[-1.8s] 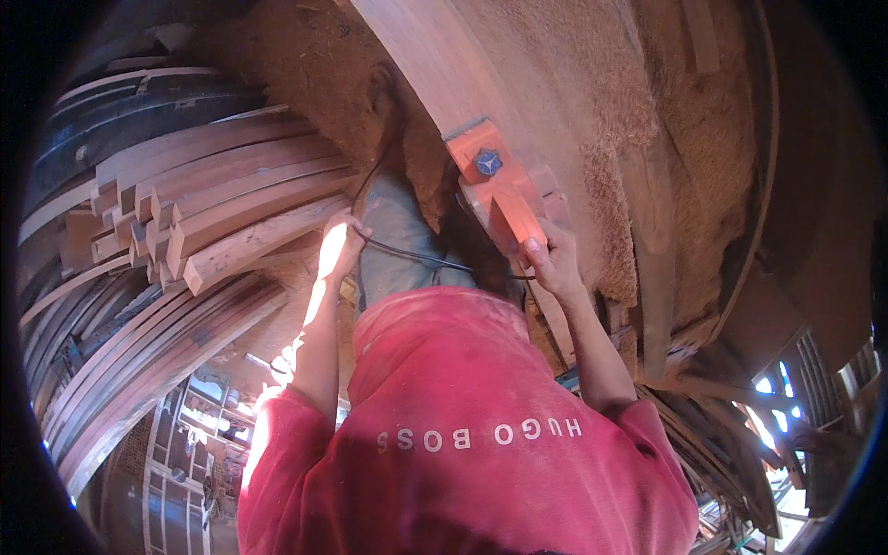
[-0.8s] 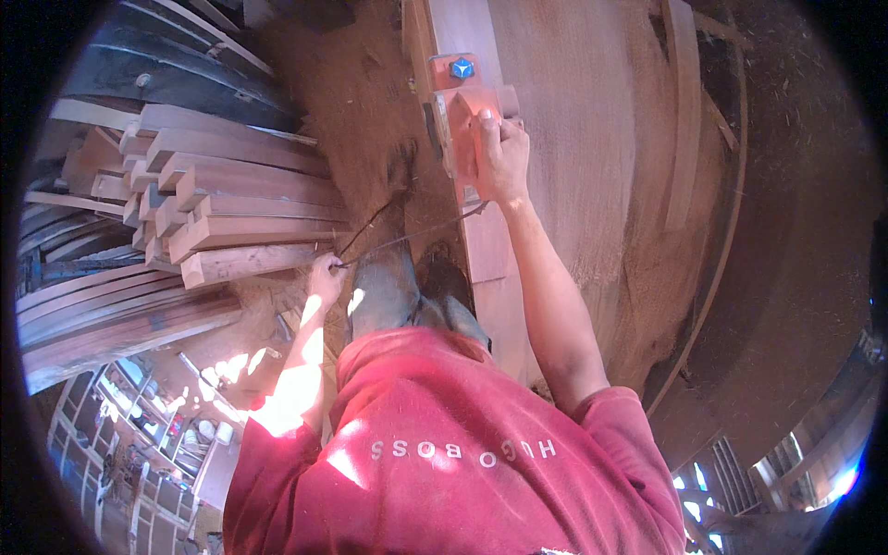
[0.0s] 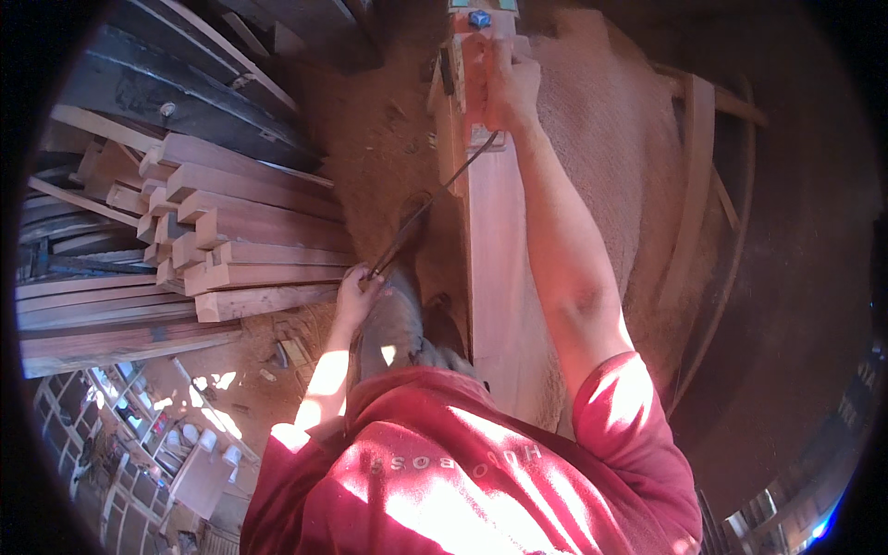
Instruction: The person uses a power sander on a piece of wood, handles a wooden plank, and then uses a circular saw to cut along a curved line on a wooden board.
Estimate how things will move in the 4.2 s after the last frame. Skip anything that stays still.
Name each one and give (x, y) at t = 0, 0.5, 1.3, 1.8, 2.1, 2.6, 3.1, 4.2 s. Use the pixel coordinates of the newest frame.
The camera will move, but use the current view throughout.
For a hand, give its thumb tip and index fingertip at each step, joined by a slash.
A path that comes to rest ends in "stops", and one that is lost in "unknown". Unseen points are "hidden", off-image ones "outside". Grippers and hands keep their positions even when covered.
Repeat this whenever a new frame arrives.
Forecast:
orange electric planer: (480, 72) (491, 59) (504, 362) (518, 242) (518, 167) (513, 66) (506, 87) (515, 307)
black power cord: (416, 219) (438, 140) (402, 375) (379, 317) (380, 280) (398, 234) (414, 166) (391, 340)
left hand: (379, 281)/(370, 277) (384, 257)/(378, 256) (368, 345)/(362, 340) (340, 305)/(335, 303) (334, 280)/(332, 278) (351, 250)/(344, 252) (357, 249)/(352, 249) (354, 321)/(346, 314)
right hand: (496, 39)/(487, 65) outside/(490, 12) (507, 392)/(500, 382) (519, 269)/(510, 274) (518, 190)/(512, 206) (516, 66)/(511, 87) (523, 80)/(516, 83) (519, 335)/(510, 328)

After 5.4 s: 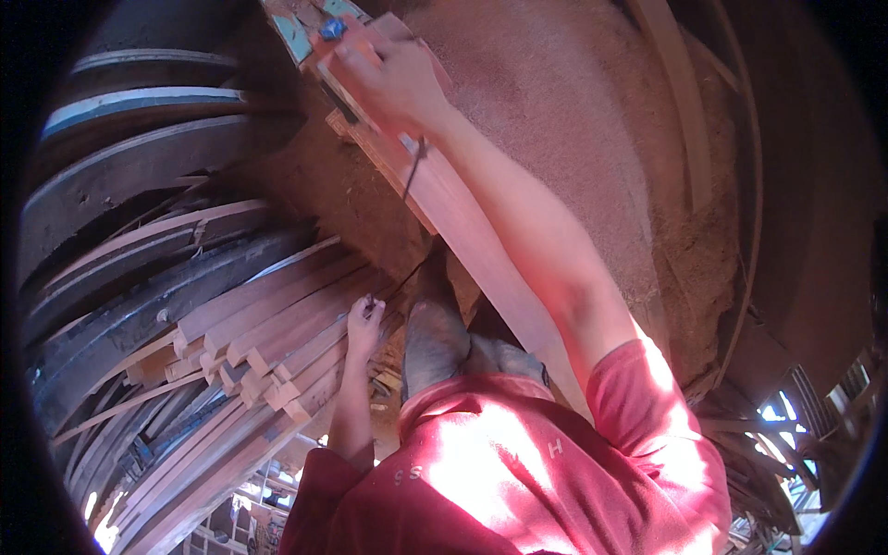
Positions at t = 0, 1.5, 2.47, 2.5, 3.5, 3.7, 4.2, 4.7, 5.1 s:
orange electric planer: (366, 67) (511, 305) (358, 100) (352, 95) (608, 397) (578, 450) (479, 447) (420, 427) (409, 410)
smooth wooden plank: (451, 201) (451, 201) (451, 201) (451, 201) (451, 201) (451, 201) (463, 208) (461, 202) (569, 198)
black power cord: (413, 180) (452, 350) (421, 244) (418, 241) (541, 400) (520, 414) hidden hidden hidden
left hand: (381, 303)/(376, 303) (407, 355)/(402, 353) (385, 306)/(382, 310) (386, 304)/(382, 308) (463, 205)/(464, 158) (449, 233)/(452, 184) (455, 225)/(488, 200) (432, 219)/(499, 198) (554, 209)/(612, 209)
right hand: (340, 54)/(361, 55) (521, 332)/(520, 324) (352, 106)/(374, 120) (344, 99)/(368, 112) (617, 412)/(603, 408) (587, 461)/(572, 452) (490, 452)/(478, 445) (431, 439)/(422, 430) (418, 425)/(405, 415)

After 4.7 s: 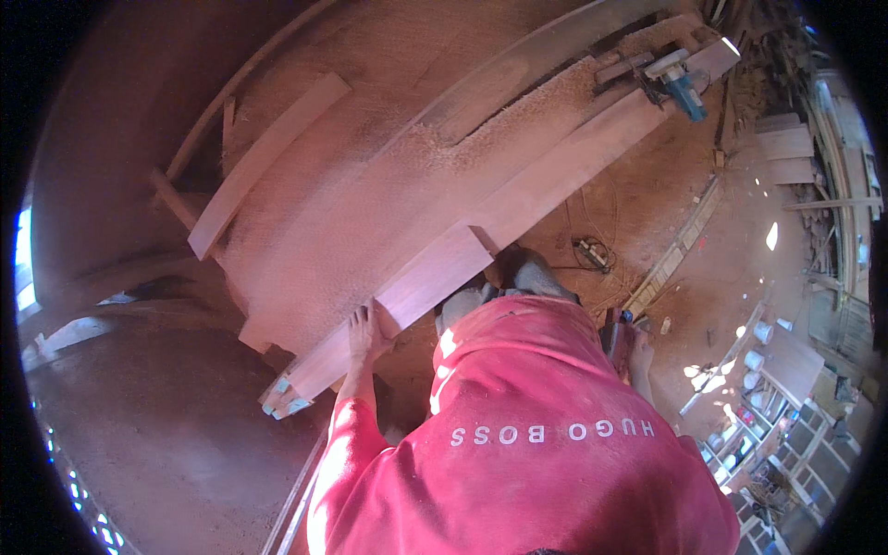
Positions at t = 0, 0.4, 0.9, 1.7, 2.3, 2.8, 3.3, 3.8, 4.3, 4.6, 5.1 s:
orange electric planer: (620, 337) (591, 349) (587, 346) (614, 162) (592, 137) (595, 122) stops
smooth wooden plank: (395, 302) (362, 238) (253, 211) stops
rough wooden beam: (553, 406) (553, 406) (553, 406) (553, 406) (553, 406) (553, 406) (553, 403) (548, 409) (609, 359) (614, 359) (584, 393)
left hand: (390, 340)/(369, 299) (348, 286)/(339, 233) (298, 194)/(282, 168) (364, 318)/(368, 315) (550, 354)/(552, 354) (577, 353)/(578, 351) (546, 424)/(549, 442) (544, 424)/(544, 449) (636, 334)/(638, 370) (631, 340)/(642, 374) (589, 389)/(586, 420)
right hand: (638, 329)/(633, 331) (608, 345)/(603, 349) (604, 342)/(605, 344) (630, 179)/(631, 168) (624, 128)/(610, 121) (620, 115)/(610, 113) (604, 120)/(586, 102) (576, 196)/(562, 185) (539, 240)/(526, 230) (517, 240)/(504, 231) (547, 218)/(535, 208)

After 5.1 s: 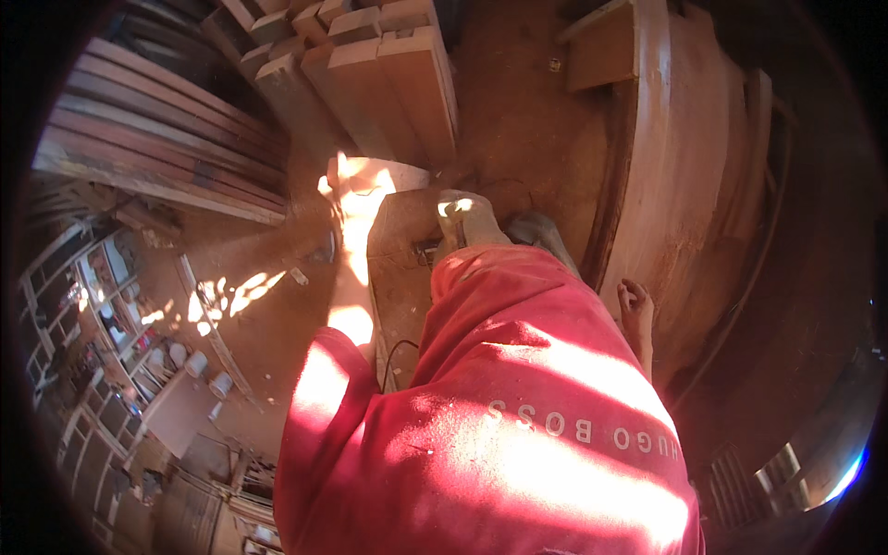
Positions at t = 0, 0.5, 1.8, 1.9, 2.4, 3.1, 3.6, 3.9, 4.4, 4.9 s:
rough wooden beam: (382, 176) (397, 178) (775, 145) (786, 155) (696, 110) (645, 31) (668, 77) (646, 136) (649, 150) (637, 137)
left hand: (384, 187)/(347, 160) (379, 195)/(367, 164) unknown
right hand: (622, 286)/(625, 281) (590, 316)/(590, 314) (654, 281)/(651, 273) (659, 281)/(657, 273) (657, 270)/(654, 264) (668, 146)/(652, 136) (661, 223)/(645, 227) (622, 266)/(609, 274) (613, 278)/(598, 277) (620, 256)/(608, 257)

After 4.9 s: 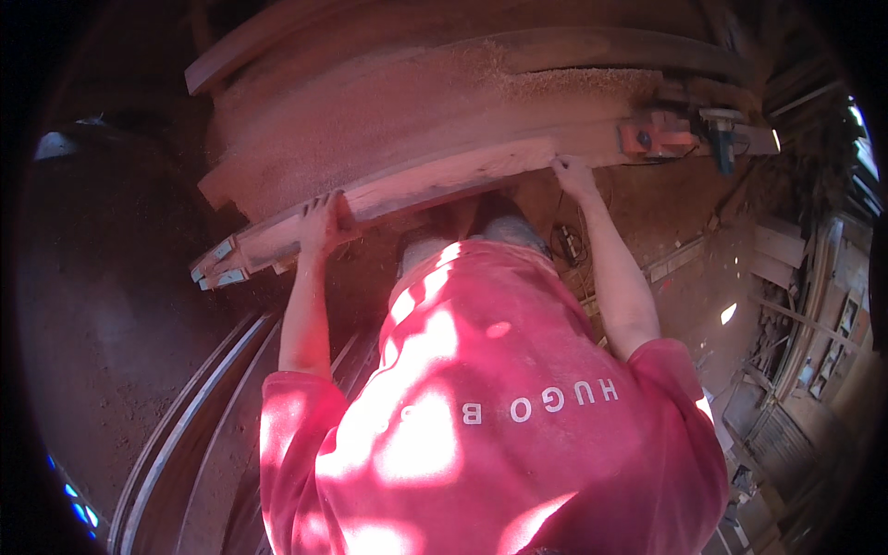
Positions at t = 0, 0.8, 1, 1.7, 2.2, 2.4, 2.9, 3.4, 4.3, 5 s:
orange electric planer: (659, 136) (659, 136) (659, 136) (645, 148) (674, 282) (683, 298) (708, 238) (758, 156) (762, 133) (762, 133)
rough wooden beam: (409, 186) (369, 196) (380, 197) (385, 199) stops
blue circular saw: (720, 136) (720, 136) (720, 136) (720, 136) (720, 136) (720, 136) (720, 136) (720, 136) (721, 133) (758, 142)
black power cord: hidden hidden hidden hidden hidden (651, 308) (684, 248) (738, 194) hidden hidden
left hand: (351, 230)/(339, 195) (447, 195)/(439, 142) (457, 187)/(454, 152) (480, 196)/(451, 146) (480, 184)/(445, 139) (473, 180)/(443, 138) (512, 203)/(478, 181) (602, 246)/(576, 241) (652, 270)/(631, 274) (634, 283)/(617, 288)
right hand: (549, 158)/(552, 161) (570, 169)/(566, 161) (648, 151)/(649, 133) (668, 164)/(666, 151) (685, 290)/(684, 288) (691, 305)/(689, 305) (718, 239)/(715, 243) (766, 170)/(765, 161) (729, 144)/(721, 129) (760, 146)/(751, 134)

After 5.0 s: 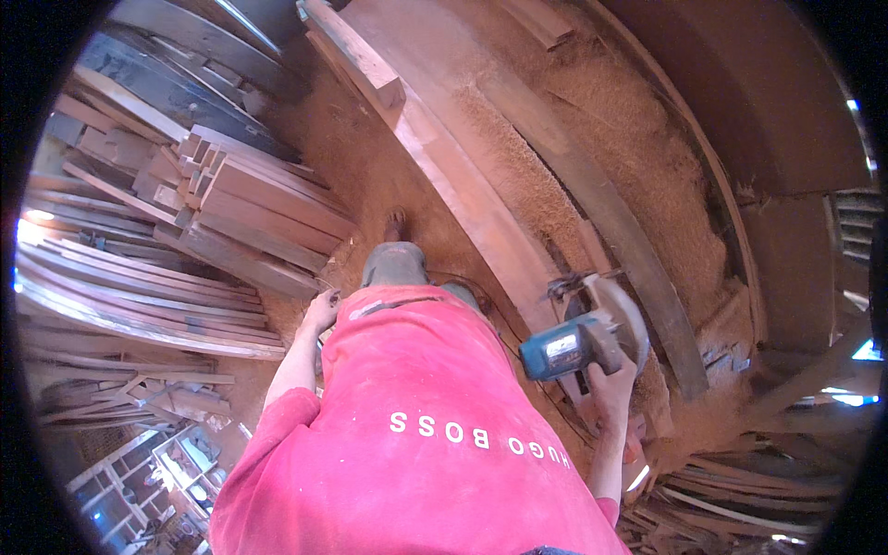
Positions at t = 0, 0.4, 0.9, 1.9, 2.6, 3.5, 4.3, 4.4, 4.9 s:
blue circular saw: (586, 337) (525, 238) (391, 112) stops
left hand: (344, 301)/(337, 290) (336, 201)/(338, 207) (384, 95)/(385, 111) (380, 93)/(372, 96) (378, 90)/(373, 97) (378, 91)/(374, 99) stops
right hand: (589, 362)/(594, 343) (536, 269)/(546, 250) (389, 134)/(402, 122) (381, 142)/(386, 126) (380, 143)/(385, 130) (377, 140)/(385, 129) stops

